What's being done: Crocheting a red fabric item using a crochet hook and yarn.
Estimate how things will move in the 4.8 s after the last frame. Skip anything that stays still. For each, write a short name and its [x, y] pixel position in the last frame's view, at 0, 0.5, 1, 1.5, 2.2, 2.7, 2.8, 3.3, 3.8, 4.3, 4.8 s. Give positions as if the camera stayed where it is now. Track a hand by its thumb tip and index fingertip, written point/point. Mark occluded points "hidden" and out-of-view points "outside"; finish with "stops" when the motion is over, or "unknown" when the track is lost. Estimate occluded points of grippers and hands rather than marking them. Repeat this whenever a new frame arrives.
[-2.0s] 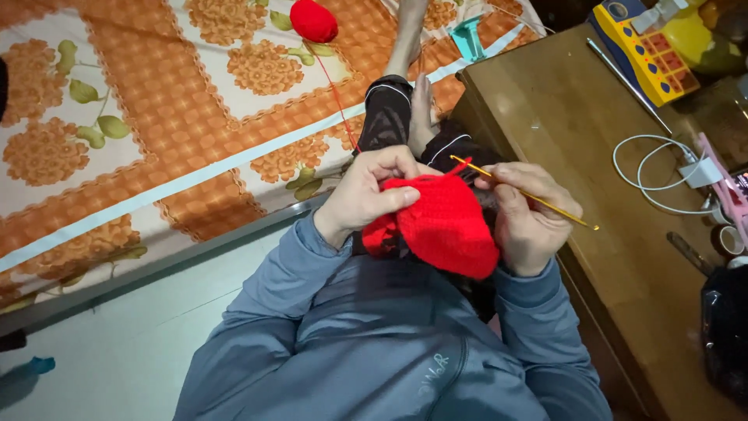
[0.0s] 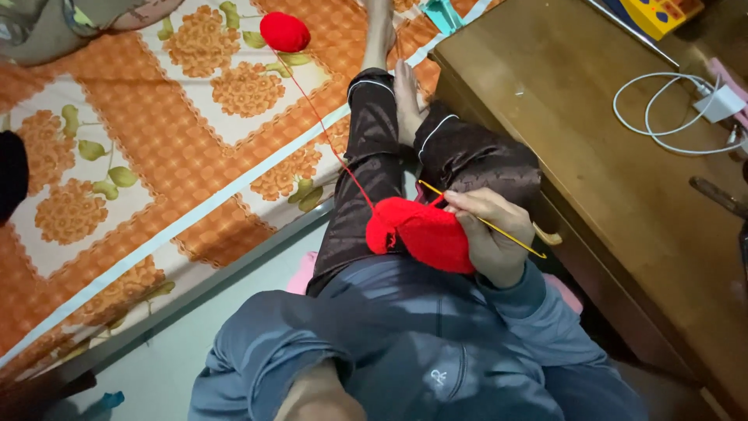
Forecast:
red crocheted fabric piece: [423, 234] [418, 231] [434, 237] [448, 242] [451, 217] [434, 227] [428, 231] [452, 218] [426, 234] [446, 230] [435, 229]
gold crochet hook: [483, 220] [480, 216] [487, 226] [521, 211] [532, 183] [493, 192] [487, 201] [524, 186] [480, 208] [506, 206] [486, 217]
right hand: [455, 211]/[448, 200] [454, 207]/[446, 196] [468, 220]/[455, 203] [503, 210]/[489, 191] [512, 175]/[507, 158] [476, 183]/[467, 170] [468, 189]/[461, 178] [507, 175]/[502, 160] [459, 197]/[453, 186] [478, 196]/[476, 180] [457, 207]/[457, 195]

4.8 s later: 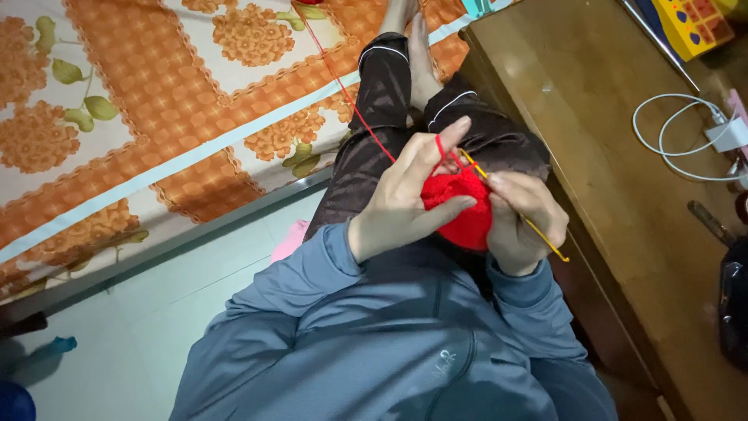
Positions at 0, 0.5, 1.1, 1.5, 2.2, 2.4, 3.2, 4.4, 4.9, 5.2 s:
red crocheted fabric piece: [460, 210] [459, 211] [464, 210] [464, 207] [465, 211] [461, 211] [435, 215] [445, 219] stops
gold crochet hook: [515, 206] [506, 191] [515, 194] [512, 194] [527, 195] [525, 201] [511, 194] [522, 187] [530, 179] [530, 181]
left hand: [472, 199]/[457, 123] [464, 181]/[458, 108] [465, 184]/[473, 134] [472, 186]/[465, 112] [468, 190]/[461, 121] [452, 180]/[427, 105] [452, 167]/[453, 129] [448, 174]/[407, 79] [451, 181]/[409, 84] [444, 181]/[407, 83]
right hand: [487, 191]/[488, 179] [487, 185]/[473, 172] [499, 186]/[490, 177] [498, 185]/[520, 162] [493, 185]/[498, 176] [495, 184]/[501, 178] [490, 192]/[479, 179] [492, 188]/[488, 178] [497, 177]/[501, 174] [493, 180]/[498, 177]

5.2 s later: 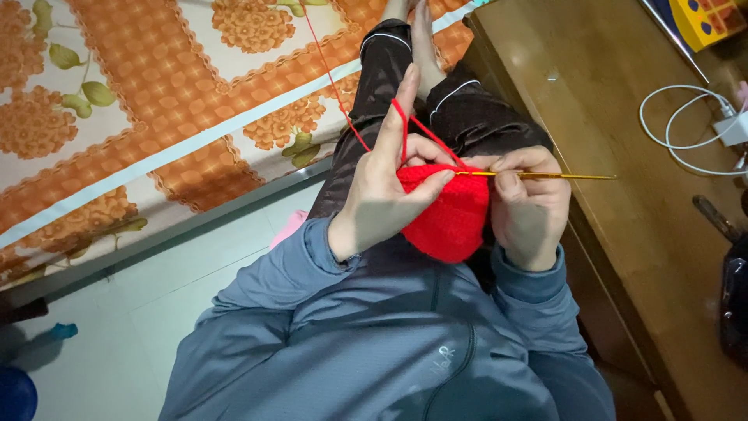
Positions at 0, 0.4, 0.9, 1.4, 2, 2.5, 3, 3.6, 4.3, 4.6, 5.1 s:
gold crochet hook: [535, 175] [545, 178] [551, 194] [530, 224] [537, 214] [534, 217] [519, 222] [514, 226] [526, 230] [532, 202] [530, 201]
left hand: [447, 174]/[411, 71] [447, 171]/[411, 74] [444, 175]/[413, 80] [457, 169]/[425, 98] [460, 167]/[414, 74] [458, 169]/[411, 75] [462, 174]/[407, 91] [463, 177]/[436, 89] [462, 175]/[424, 84] [454, 170]/[446, 127] [438, 149]/[413, 72]
right hand: [497, 173]/[503, 170] [501, 174]/[506, 170] [503, 181]/[505, 179] [488, 185]/[487, 184] [495, 185]/[497, 183] [491, 184]/[489, 185] [489, 184]/[481, 183] [485, 192]/[482, 192] [486, 192]/[487, 190] [484, 177]/[475, 177] [488, 186]/[482, 187]

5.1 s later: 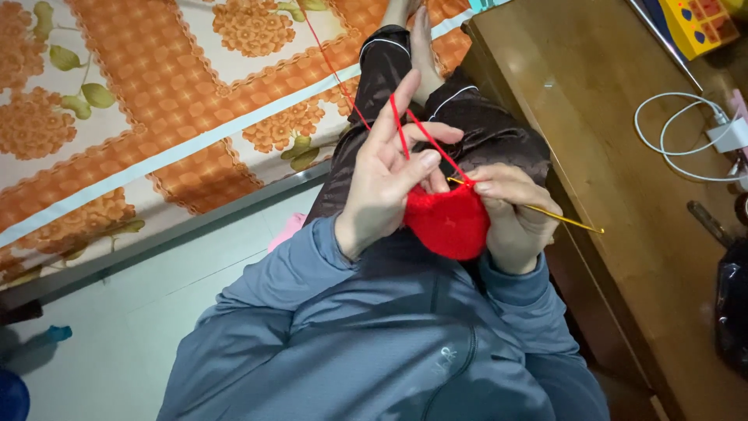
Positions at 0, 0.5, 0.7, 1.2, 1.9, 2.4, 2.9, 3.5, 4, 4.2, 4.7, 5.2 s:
red crocheted fabric piece: [448, 219] [446, 213] [461, 213] [444, 218] [447, 218] [459, 210] [451, 204] [448, 216] [444, 215] [443, 213] [455, 214] [455, 202]
gold crochet hook: [526, 205] [545, 209] [558, 202] [529, 197] [523, 199] [543, 189] [526, 208] [544, 214] [549, 203] [550, 190] [534, 189] [523, 172]
left hand: [435, 152]/[411, 77] [405, 155]/[417, 132] [328, 133]/[336, 91] [453, 169]/[469, 105] [440, 157]/[455, 150] [448, 188]/[467, 148] [466, 178]/[466, 139] [463, 173]/[466, 118] [456, 169]/[464, 123] [455, 166]/[466, 126] [468, 170]/[477, 143] [469, 170]/[472, 164]
right hand: [485, 189]/[479, 190] [494, 193]/[492, 196] [508, 189]/[501, 188] [481, 185]/[478, 188] [470, 186]/[467, 190] [497, 178]/[497, 175] [490, 179]/[489, 175] [498, 187]/[494, 186] [512, 189]/[500, 191] [517, 178]/[509, 184] [498, 179]/[500, 171] [498, 157]/[496, 150]

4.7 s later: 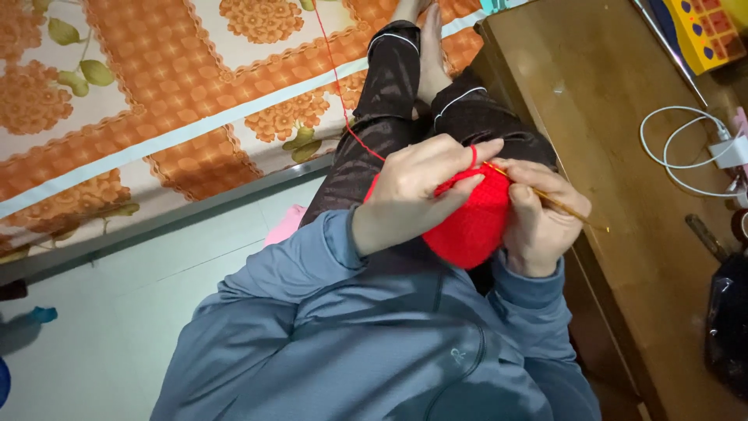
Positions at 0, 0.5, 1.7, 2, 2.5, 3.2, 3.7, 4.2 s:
red crocheted fabric piece: [466, 218] [467, 205] [452, 221] [446, 224] [454, 211] [462, 214] [462, 220] [471, 222]
gold crochet hook: [546, 196] [536, 179] [568, 217] [584, 211] [547, 184] [548, 182] [536, 193] [549, 178]
left hand: [485, 174]/[496, 148] [485, 175]/[488, 169] [476, 186]/[493, 135] [474, 190]/[498, 147] [485, 178]/[498, 134] [472, 182]/[479, 126] [487, 191]/[495, 136] [481, 187]/[491, 136]
right hand: [511, 185]/[511, 177] [511, 163]/[509, 155] [507, 190]/[508, 189] [532, 188]/[525, 194] [515, 176]/[512, 177] [516, 174]/[515, 170] [498, 179]/[495, 173] [525, 173]/[509, 175]

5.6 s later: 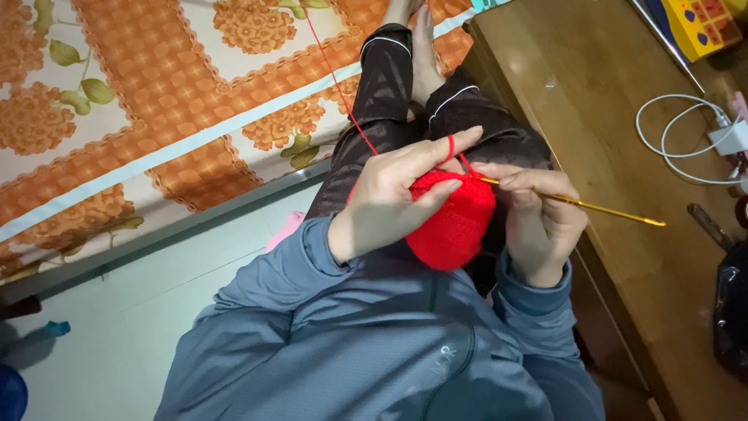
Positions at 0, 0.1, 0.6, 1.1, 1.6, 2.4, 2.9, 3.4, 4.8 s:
gold crochet hook: [572, 202] [570, 206] [517, 227] [555, 237] [539, 193] [537, 201] [565, 204] [548, 179] [571, 181]
left hand: [461, 183]/[475, 130] [463, 184]/[477, 134] [476, 183]/[476, 122] [464, 174]/[469, 120] [473, 174]/[480, 153] [476, 186]/[476, 115] [464, 189]/[478, 135] [472, 179]/[486, 132] [461, 174]/[473, 128]
right hand: [520, 185]/[506, 188] [511, 187]/[500, 189] [485, 194]/[484, 186] [520, 205]/[500, 202] [507, 180]/[500, 175] [499, 190]/[495, 179] [518, 189]/[506, 186] [523, 178]/[510, 183] [534, 177]/[527, 173]

